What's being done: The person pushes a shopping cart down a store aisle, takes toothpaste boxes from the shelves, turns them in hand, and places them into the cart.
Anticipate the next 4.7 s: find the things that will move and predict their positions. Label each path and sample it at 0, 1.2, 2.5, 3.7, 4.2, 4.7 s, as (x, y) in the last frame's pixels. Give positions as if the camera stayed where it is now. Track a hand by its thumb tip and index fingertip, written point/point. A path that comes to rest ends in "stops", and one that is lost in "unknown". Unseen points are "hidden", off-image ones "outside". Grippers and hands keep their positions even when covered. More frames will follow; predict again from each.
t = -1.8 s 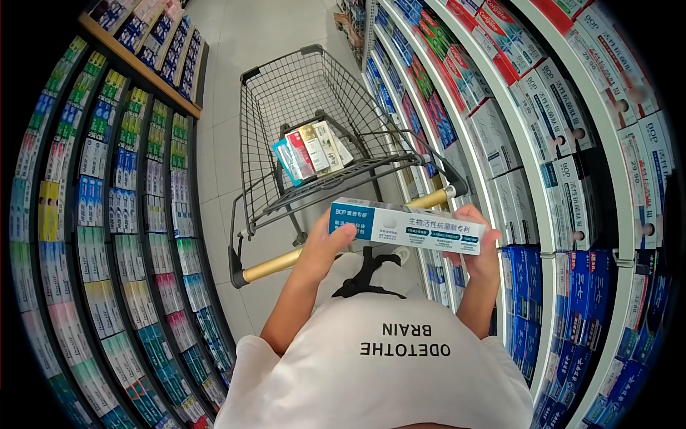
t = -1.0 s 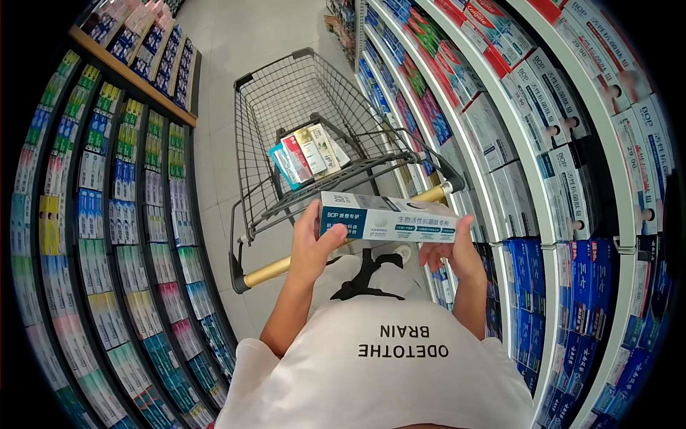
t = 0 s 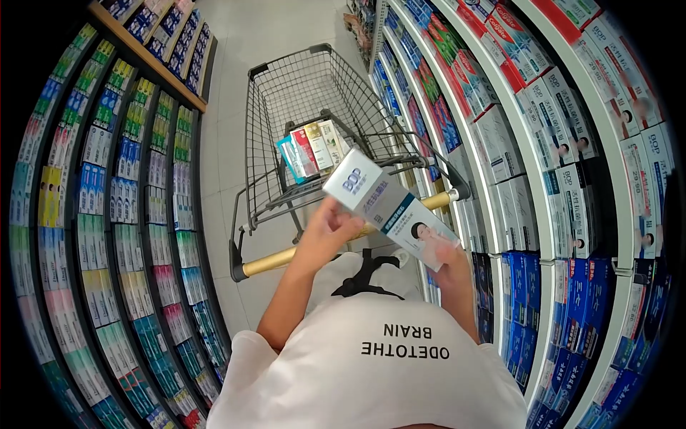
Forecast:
white and teal BOP toothpaste box: (392, 209) (393, 193) (391, 189) (385, 190) (348, 215) (366, 225)
left hand: (358, 222)/(355, 193) (372, 208)/(386, 197) (385, 225)/(384, 192) (385, 231)/(385, 203) (360, 252)/(366, 189) (379, 267)/(382, 196)
right hand: (438, 247)/(424, 222) (405, 267)/(400, 240) (408, 262)/(401, 232) (394, 252)/(410, 212) (442, 214)/(416, 207) (433, 229)/(411, 225)

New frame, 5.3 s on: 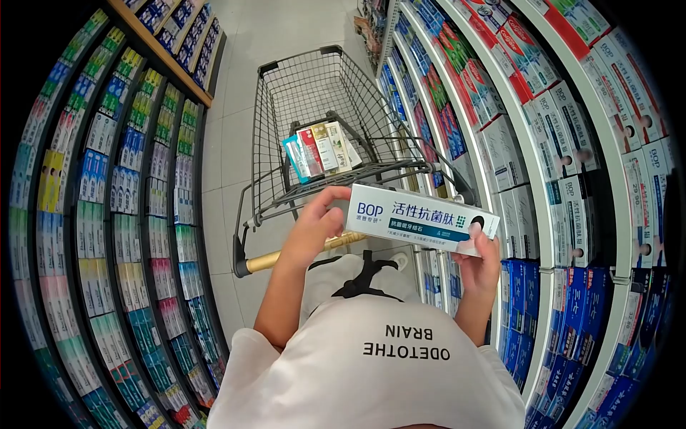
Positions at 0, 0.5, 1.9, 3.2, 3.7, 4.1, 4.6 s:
white and teal BOP toothpaste box: (422, 220) (413, 225) (400, 215) (406, 228) (413, 217) (403, 222) (403, 224)
left hand: (339, 209)/(352, 197) (370, 214)/(367, 208) (361, 204)/(358, 204) (369, 243)/(366, 205) (364, 233)/(353, 202) (368, 245)/(358, 197) (366, 249)/(357, 193)
right hand: (482, 231)/(464, 222) (478, 231)/(456, 226) (488, 213)/(443, 220) (461, 226)/(438, 218) (474, 217)/(448, 208) (455, 248)/(451, 207) (442, 265)/(454, 206)

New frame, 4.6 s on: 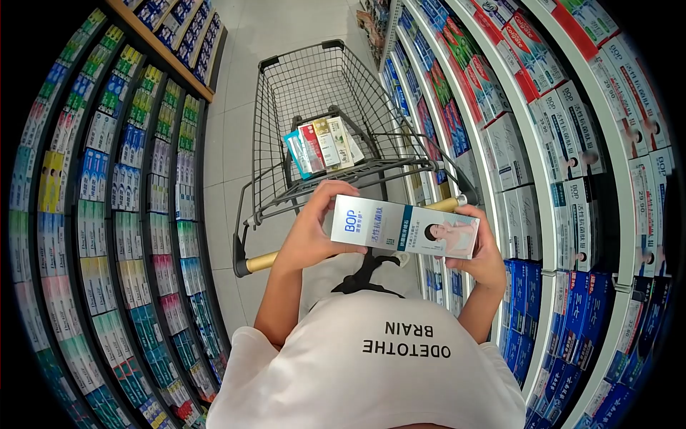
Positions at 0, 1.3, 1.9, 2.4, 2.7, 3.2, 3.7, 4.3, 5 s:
white and teal BOP toothpaste box: (404, 227) (409, 241) (420, 239) (413, 238) (402, 241) (366, 253) (329, 256) (287, 245) (361, 171)
left hand: (366, 253)/(357, 196) (372, 243)/(367, 214) (384, 245)/(380, 217) (380, 244)/(376, 216) (373, 244)/(367, 218) (352, 251)/(340, 225) (325, 253)/(310, 226) (294, 239)/(276, 230) (284, 227)/(283, 215)
right hand: (444, 270)/(457, 208) (441, 264)/(455, 222) (448, 260)/(463, 221) (446, 258)/(459, 218) (441, 263)/(454, 218) (420, 271)/(435, 226) (391, 275)/(403, 236) (388, 239)/(392, 219) (426, 208)/(438, 184)

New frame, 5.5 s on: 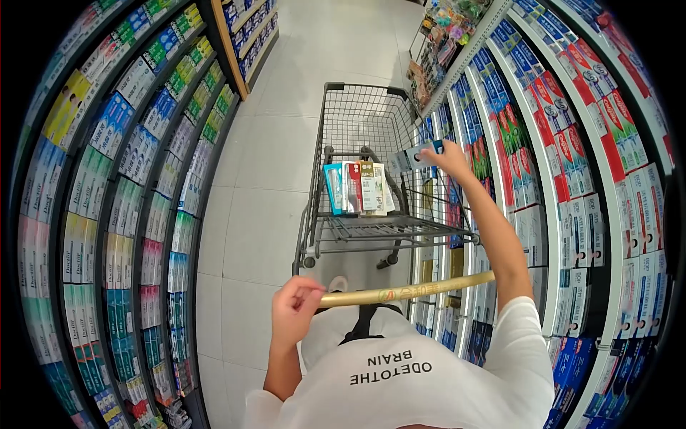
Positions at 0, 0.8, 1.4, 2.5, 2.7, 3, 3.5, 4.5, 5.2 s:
white and teal BOP toothpaste box: (416, 158) (410, 162) (456, 169) (456, 169) (456, 169) (456, 169) (456, 169) hidden hidden
wire shopping cart with gold handle: (370, 186) (373, 175) (386, 177) (384, 173) (387, 164) (384, 146) (388, 111) (426, 66) (458, 77)
left hand: (318, 291)/(318, 291) (375, 274)/(370, 268) (437, 274)/(434, 266) (477, 250)/(473, 248) (476, 232)/(472, 231) (474, 201)/(471, 200) (463, 146)/(462, 144) (444, 105)/(442, 106) (452, 113)/(448, 113)
right hand: (422, 155)/(440, 155) (403, 178)/(404, 188) (411, 163)/(414, 163) (456, 184)/(457, 187) (454, 170)/(457, 174) (450, 147)/(452, 152) (438, 108)/(437, 111) (420, 81)/(419, 80) (466, 199)/(470, 203)

